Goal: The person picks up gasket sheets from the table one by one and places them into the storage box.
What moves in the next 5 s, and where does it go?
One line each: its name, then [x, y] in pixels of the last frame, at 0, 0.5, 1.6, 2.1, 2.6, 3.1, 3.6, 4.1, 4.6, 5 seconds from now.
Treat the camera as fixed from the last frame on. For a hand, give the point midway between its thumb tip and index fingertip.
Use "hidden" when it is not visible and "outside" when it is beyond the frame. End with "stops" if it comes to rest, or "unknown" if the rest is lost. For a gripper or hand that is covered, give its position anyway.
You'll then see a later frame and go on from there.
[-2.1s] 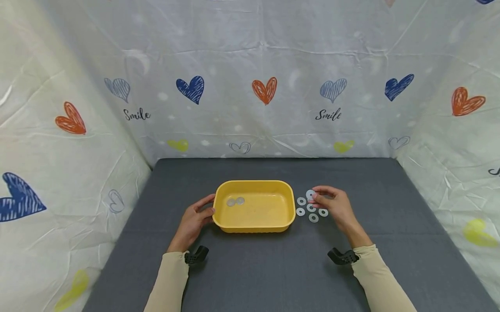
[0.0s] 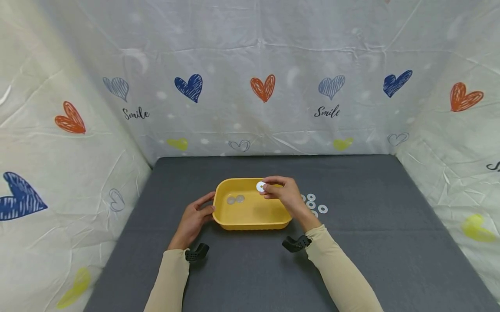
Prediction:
gray ring gasket: [261, 186] [250, 191] [233, 202] [231, 204] [232, 209] stops
right hand: [248, 183] [238, 188] [220, 197] [219, 199] [219, 202] [220, 200] [221, 197] [229, 194] [247, 190] [259, 190]

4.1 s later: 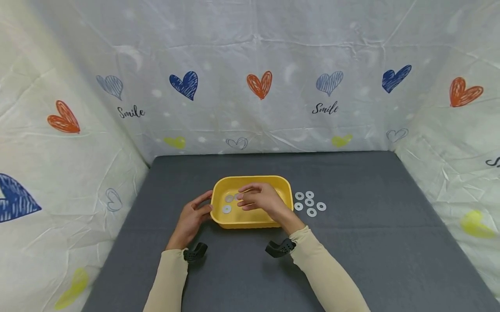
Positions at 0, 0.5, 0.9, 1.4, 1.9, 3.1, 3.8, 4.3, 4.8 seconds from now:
right hand: [226, 193] [244, 188] [257, 188] [280, 182] [294, 184] [306, 194] [305, 202] [305, 203] [310, 200]

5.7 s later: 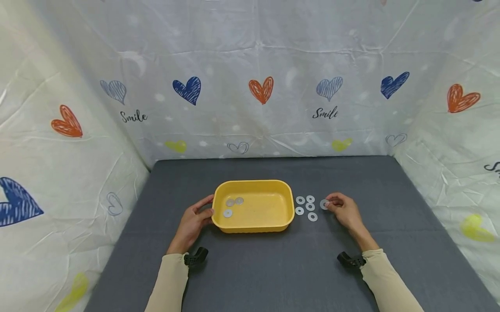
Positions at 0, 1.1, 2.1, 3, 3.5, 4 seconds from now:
gray ring gasket: [324, 205] [302, 194] [281, 192] [254, 196] [244, 199] [240, 203]
right hand: [310, 200] [287, 192] [267, 188] [240, 192] [232, 194] [228, 198]

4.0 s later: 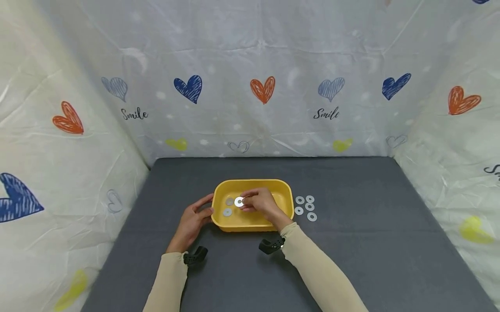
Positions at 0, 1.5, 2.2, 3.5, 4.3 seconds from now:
right hand: [228, 197] [226, 196] [233, 190] [284, 189] [294, 189]

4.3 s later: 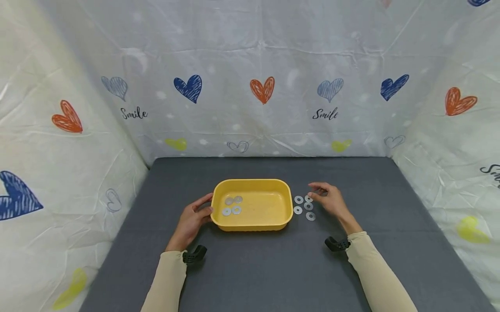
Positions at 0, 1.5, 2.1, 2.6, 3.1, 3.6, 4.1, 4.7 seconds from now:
gray ring gasket: [308, 198] [309, 198] [310, 198] [311, 195] [314, 193] [309, 193] [303, 190] [286, 187]
right hand: [293, 189] [293, 196] [294, 196] [296, 192] [298, 189] [293, 189] [287, 185] [272, 183]

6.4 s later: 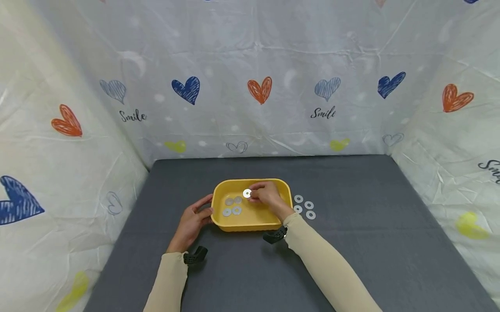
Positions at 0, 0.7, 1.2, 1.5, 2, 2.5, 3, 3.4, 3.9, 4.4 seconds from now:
right hand: [235, 190] [236, 194] [236, 193] [236, 193] [242, 190] [251, 190] [273, 187] [284, 187] [290, 191] [293, 195]

